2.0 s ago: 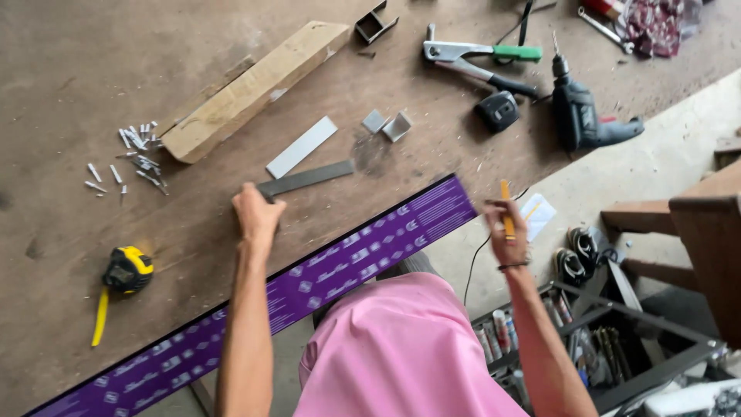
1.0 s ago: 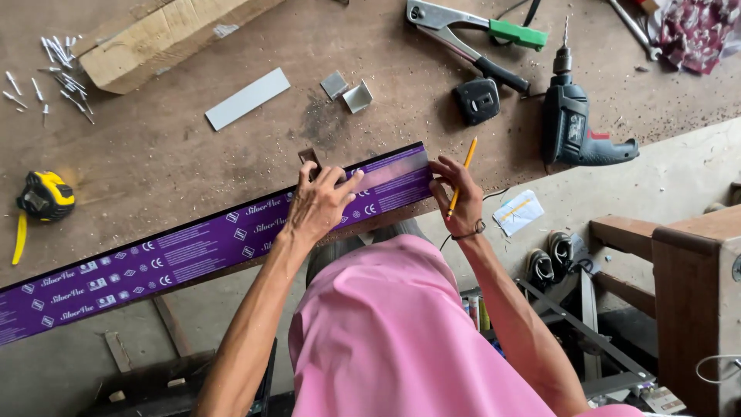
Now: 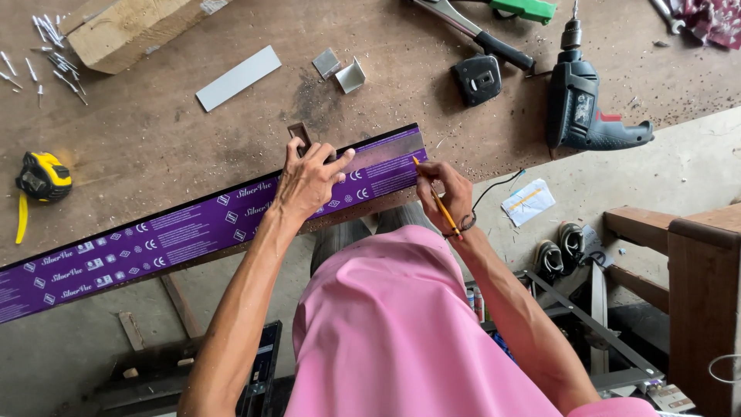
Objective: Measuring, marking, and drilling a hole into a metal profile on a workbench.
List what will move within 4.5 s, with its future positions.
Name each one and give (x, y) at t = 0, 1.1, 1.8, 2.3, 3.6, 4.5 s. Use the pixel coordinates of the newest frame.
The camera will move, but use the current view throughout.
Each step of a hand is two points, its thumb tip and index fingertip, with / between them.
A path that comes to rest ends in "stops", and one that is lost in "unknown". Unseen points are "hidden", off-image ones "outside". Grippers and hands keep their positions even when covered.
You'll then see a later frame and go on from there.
metal try square: (365, 156) (365, 154) (366, 154) (366, 154) (393, 168) (395, 164)
yellow pencil: (437, 197) (426, 197) (426, 196) (426, 196) (452, 219) (429, 202)
left hand: (344, 174)/(352, 155) (345, 173)/(352, 157) (346, 173)/(353, 155) (345, 173)/(353, 155) (380, 142)/(369, 122) (395, 154)/(371, 111)
right hand: (419, 174)/(418, 169) (410, 179)/(407, 173) (409, 179)/(407, 173) (409, 178)/(406, 173) (444, 206)/(431, 189) (421, 189)/(418, 178)

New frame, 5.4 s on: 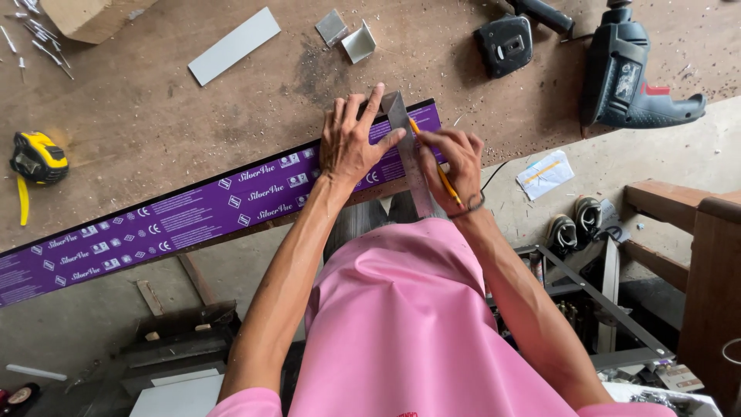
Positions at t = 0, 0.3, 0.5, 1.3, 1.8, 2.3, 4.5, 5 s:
long metal profile in purple film: (220, 204) (218, 204) (222, 202) (209, 209) (222, 207) (214, 212) (73, 264) (193, 232)
metal try square: (408, 148) (407, 145) (408, 146) (406, 146) (408, 149) (406, 147) (228, 87) (228, 87)
yellow pencil: (435, 162) (433, 152) (455, 192) (449, 189) (471, 215) (441, 171) outside (436, 75)
left hand: (406, 133)/(381, 85) (407, 134)/(381, 86) (406, 134)/(381, 86) (404, 134)/(381, 88) (405, 134)/(380, 88) (404, 133)/(379, 87) (243, 194)/(222, 163) (275, 230)/(244, 165)
right hand: (423, 148)/(419, 139) (424, 140)/(418, 129) (435, 176)/(431, 171) (433, 168)/(426, 159) (445, 191)/(442, 194) (428, 156)/(421, 145) outside (446, 87)/(450, 61)

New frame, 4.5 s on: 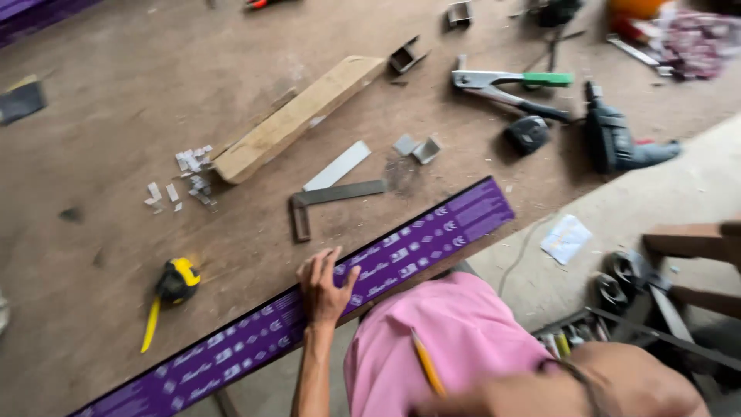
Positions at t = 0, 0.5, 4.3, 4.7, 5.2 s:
long metal profile in purple film: (289, 319) (352, 287) (344, 286) stops
yellow pencil: (427, 364) (483, 158) (491, 145) stops
left hand: (360, 269)/(340, 247) (376, 305)/(354, 248) (696, 173)/(683, 162) (622, 301)/(607, 303) unknown
right hand: outside (491, 164)/(489, 148) outside (696, 192)/(674, 182) (422, 35)/outside

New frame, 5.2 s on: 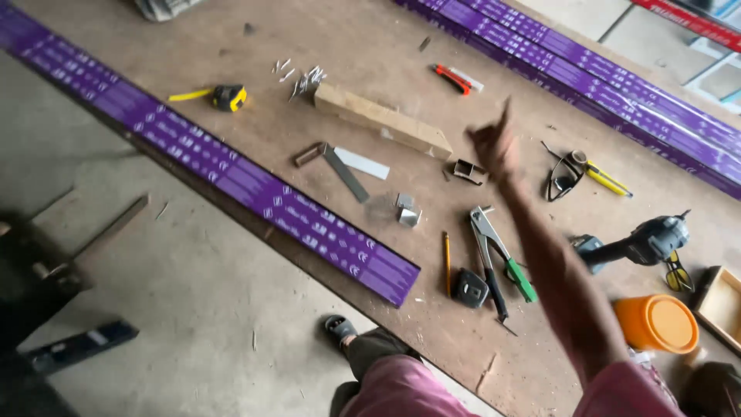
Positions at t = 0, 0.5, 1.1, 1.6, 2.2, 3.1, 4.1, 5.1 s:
long metal profile in purple film: (197, 151) (197, 151) (216, 159) (234, 197) (223, 217) (236, 204) (241, 195) (246, 197)
right hand: (469, 124)/(496, 113) (468, 77)/(478, 56) (313, 247)/(341, 198) (329, 265)/(361, 221) (325, 269)/(362, 226) (329, 271)/(366, 227) stops

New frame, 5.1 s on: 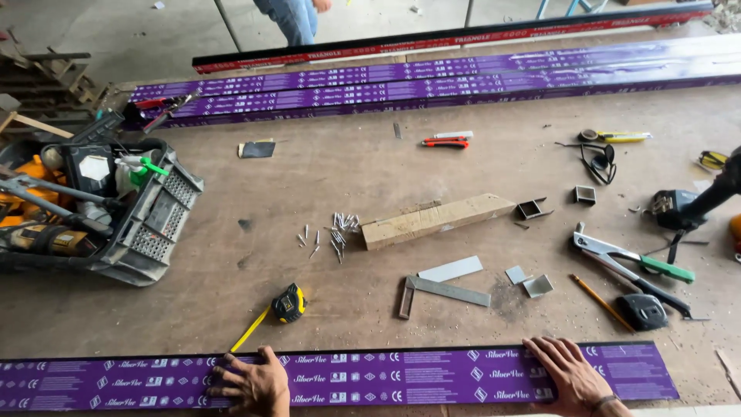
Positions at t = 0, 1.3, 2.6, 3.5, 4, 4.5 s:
long metal profile in purple film: (336, 378) (330, 380) (336, 379) (345, 385) (305, 373) (333, 367)
left hand: (263, 349)/(224, 358) (264, 348)/(224, 358) (262, 349)/(224, 358) (263, 347)/(228, 353) (263, 346)/(229, 349) (264, 342)/(233, 342)
right hand: (530, 408)/(527, 340) (527, 409)/(527, 341) (527, 410)/(526, 341) (456, 172)/(457, 163) (404, 141)/(398, 117) unknown

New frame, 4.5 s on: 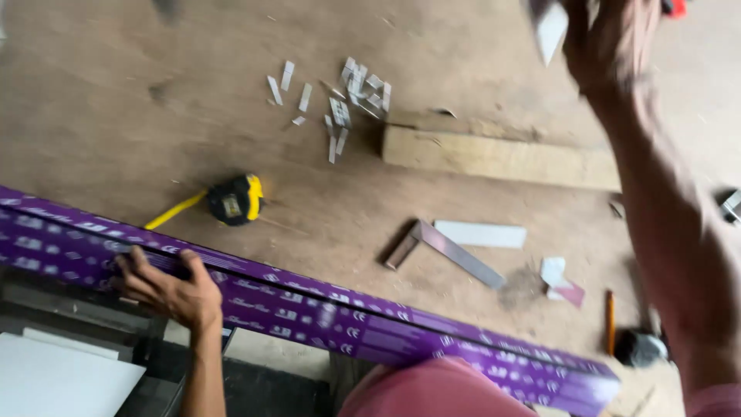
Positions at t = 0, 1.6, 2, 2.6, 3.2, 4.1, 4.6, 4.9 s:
long metal profile in purple film: (278, 307) (311, 297) (343, 296) (457, 400) outside (450, 397) (417, 374) (414, 373)
single aluminium angle bracket: hidden hidden (623, 416) (608, 409) outside (600, 401) stops
left hand: (185, 254)/(133, 249) (182, 264)/(132, 265) (190, 262)/(138, 279) outside/(619, 387) outside/(623, 401) outside/(626, 392) stops

